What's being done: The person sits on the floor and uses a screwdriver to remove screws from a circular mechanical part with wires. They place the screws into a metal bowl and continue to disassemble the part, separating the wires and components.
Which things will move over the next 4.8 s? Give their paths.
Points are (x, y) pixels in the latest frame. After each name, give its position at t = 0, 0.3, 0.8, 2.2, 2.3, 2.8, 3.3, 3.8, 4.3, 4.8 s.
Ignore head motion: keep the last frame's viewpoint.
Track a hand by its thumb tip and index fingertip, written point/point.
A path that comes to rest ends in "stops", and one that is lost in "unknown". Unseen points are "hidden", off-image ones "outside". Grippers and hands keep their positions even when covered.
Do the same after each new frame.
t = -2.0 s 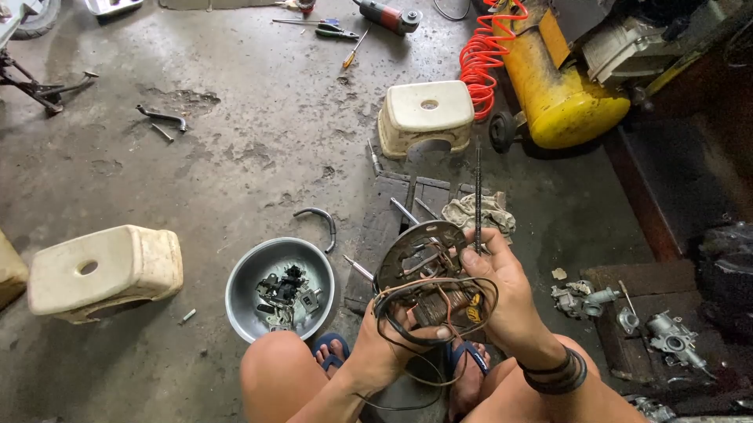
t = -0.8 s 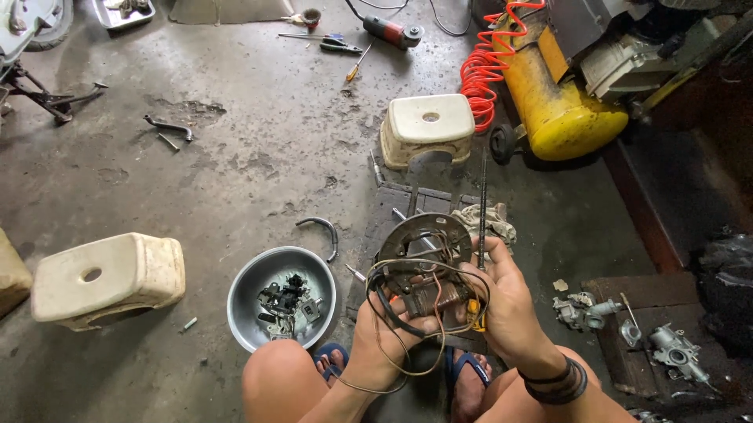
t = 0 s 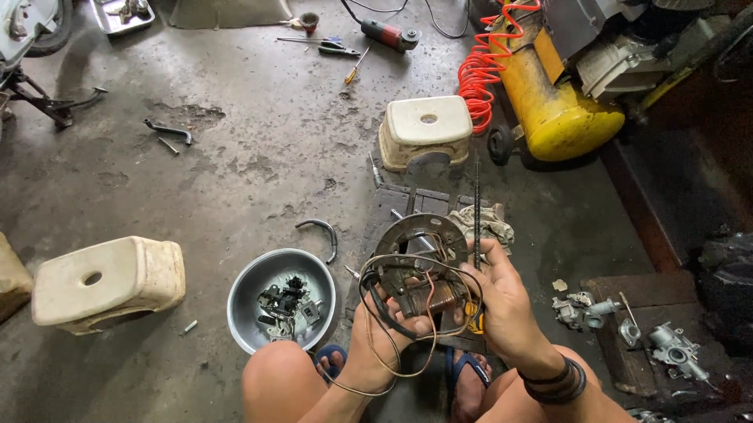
round metal stator plate with coil and wires: (421, 266) (420, 266) (417, 267) (408, 267) (408, 266) (407, 265) (406, 266) (410, 272) (410, 275) (403, 267)
yellow-handled screwdriver with dark shaft: (476, 249) (475, 250) (475, 251) (468, 248) (467, 251) (462, 261) (463, 259) (470, 253) (467, 254) (456, 260)
left hand: (428, 315)/(421, 285) (425, 311)/(419, 278) (400, 296)/(396, 301) (392, 303)/(399, 266) (380, 296)/(399, 264) (374, 281)/(393, 286) (383, 286)/(385, 266) (419, 320)/(381, 280) (421, 320)/(394, 308) (386, 290)/(370, 260)
right hand: (466, 264)/(465, 248) (461, 268)/(461, 250) (457, 274)/(461, 259) (455, 282)/(457, 262) (456, 283)/(453, 262) (446, 293)/(451, 268) (445, 291)/(452, 267) (464, 288)/(459, 257) (456, 303)/(460, 261) (444, 292)/(450, 257)

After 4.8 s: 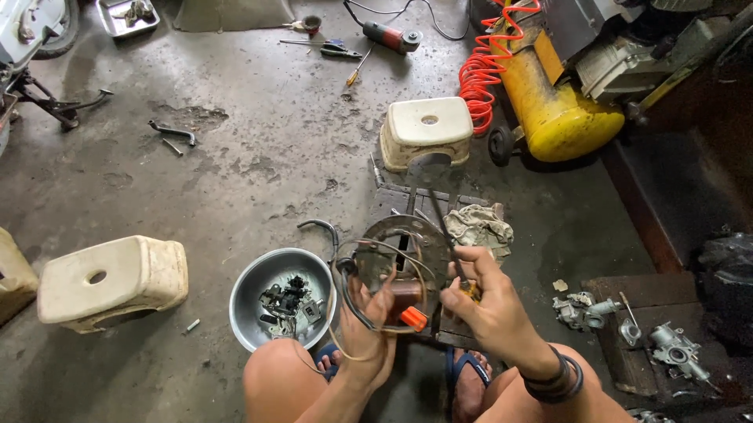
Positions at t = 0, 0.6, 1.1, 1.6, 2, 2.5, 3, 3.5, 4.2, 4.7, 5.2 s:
round metal stator plate with coil and wires: (404, 266) (404, 270) (396, 268) (341, 264) (361, 274) (373, 286) (374, 279) (394, 272) (405, 271) (409, 271) (416, 266)
yellow-handled screwdriver with dark shaft: (455, 258) (459, 261) (482, 243) (467, 230) (449, 231) (455, 235) stops
left hand: (387, 289)/(370, 259) (401, 308)/(364, 264) (364, 294)/(366, 257) (314, 270)/(328, 268) (337, 308)/(316, 275) (324, 309)/(328, 282) (330, 287)/(347, 272) (357, 272)/(381, 279) (385, 277)/(392, 273) (388, 281)/(384, 280) (383, 282)/(377, 264)
right hand: (444, 290)/(450, 256) (454, 287)/(456, 260) (484, 246)/(468, 238) (473, 239)/(474, 229) (454, 237)/(465, 224) (438, 273)/(444, 272) (424, 257)/(440, 260) (415, 295)/(415, 280) (421, 252)/(418, 253) (432, 239)/(446, 253) (436, 240)/(444, 246)

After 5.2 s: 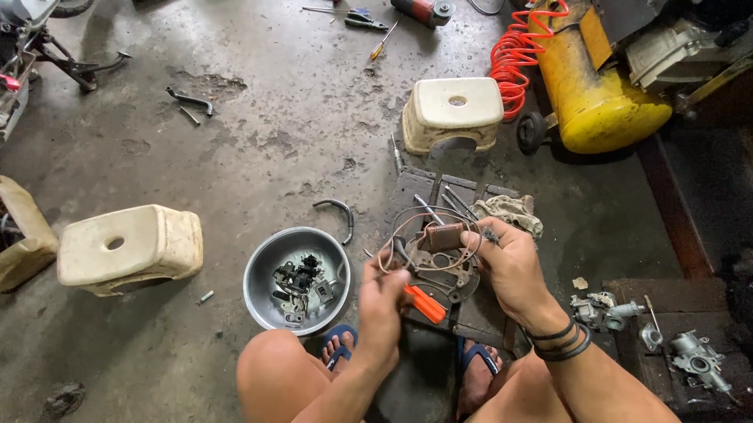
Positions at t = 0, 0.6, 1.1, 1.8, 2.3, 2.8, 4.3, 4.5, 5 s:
round metal stator plate with coil and wires: (440, 258) (440, 253) (439, 269) (429, 243) (419, 224) (402, 211) (394, 216) stops
left hand: (405, 273)/(398, 253) (403, 276)/(389, 235) (404, 274)/(403, 265) (392, 260)/(387, 256) (382, 225)/(383, 237) (329, 220)/(344, 220) (364, 238)/(356, 231) (371, 240)/(364, 233) (342, 232)/(342, 232)
right hand: (465, 234)/(472, 241) (460, 236)/(460, 238) (454, 248)/(455, 244) (445, 230)/(450, 218) (431, 213)/(436, 200) (421, 232)/(422, 215) (442, 218)/(446, 213) (444, 244)/(448, 243) (419, 242)/(430, 223)

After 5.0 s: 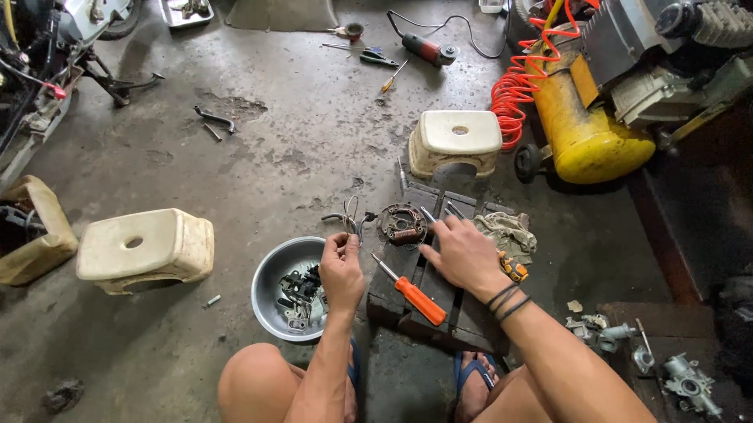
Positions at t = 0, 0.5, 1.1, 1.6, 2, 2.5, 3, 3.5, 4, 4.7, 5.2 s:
round metal stator plate with coil and wires: (402, 224) (384, 228) (395, 224) (397, 226) (396, 222) (398, 225) (428, 219) (401, 226) (405, 240) (399, 246) (408, 275)
orange-handled screwdriver: (411, 291) (411, 291) (411, 291) (411, 291) (411, 291) (411, 291) (411, 291) (411, 291) (411, 291) (467, 301) (491, 231)
left hand: (353, 236)/(353, 237) (339, 241)/(342, 241) (315, 238)/(313, 235) (309, 240)/(309, 237) (322, 239)/(324, 239) (372, 251)/(343, 235) (446, 236)/(443, 208) (404, 254)/(413, 206) (396, 256)/(410, 220) (390, 262)/(399, 227) (394, 296)/(409, 256)
right hand: (423, 249)/(434, 232) (367, 237)/(362, 219) (358, 239)/(366, 229) (360, 234)/(370, 233) (368, 239)/(363, 221) (448, 232)/(455, 230) (459, 256)/(473, 254) (474, 255)/(478, 250) (454, 261)/(459, 261) (476, 322)/(482, 310) (488, 245)/(508, 230)

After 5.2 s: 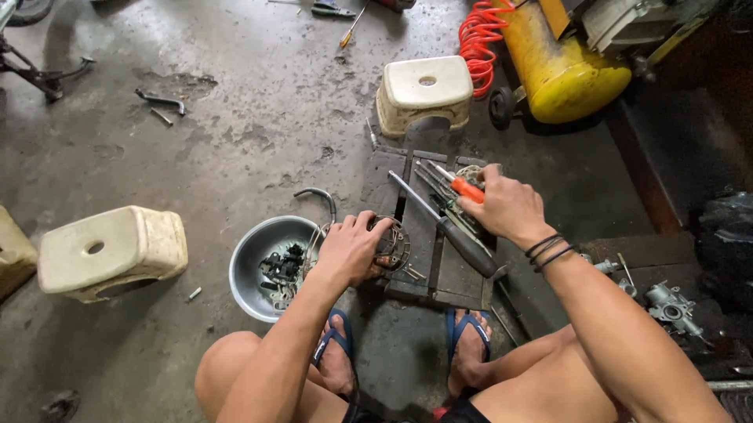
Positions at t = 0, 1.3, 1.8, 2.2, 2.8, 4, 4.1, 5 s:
pair of small metal screws: (414, 273) (401, 275) (387, 180) (370, 171) (381, 176) stops
right hand: (462, 203)/(482, 184) (421, 289)/(428, 275) (395, 196)/(413, 188) (382, 179)/(388, 171) (415, 208)/(416, 201) (412, 234)/(419, 236) (413, 249)/(416, 246) (414, 246)/(416, 242)

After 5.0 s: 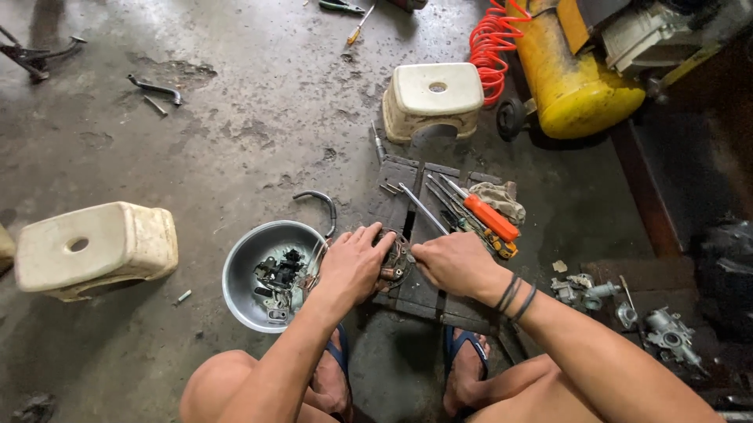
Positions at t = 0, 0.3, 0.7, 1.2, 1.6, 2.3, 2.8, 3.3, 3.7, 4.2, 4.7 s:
right hand: (422, 264)/(424, 260) (423, 255)/(425, 251) (424, 261)/(422, 259) (425, 257)/(423, 256) (425, 253)/(422, 250) (427, 259)/(424, 261) (426, 248)/(421, 254) (424, 260)/(425, 256) (425, 249)/(427, 251) (422, 250)/(426, 248) (423, 263)/(428, 260)

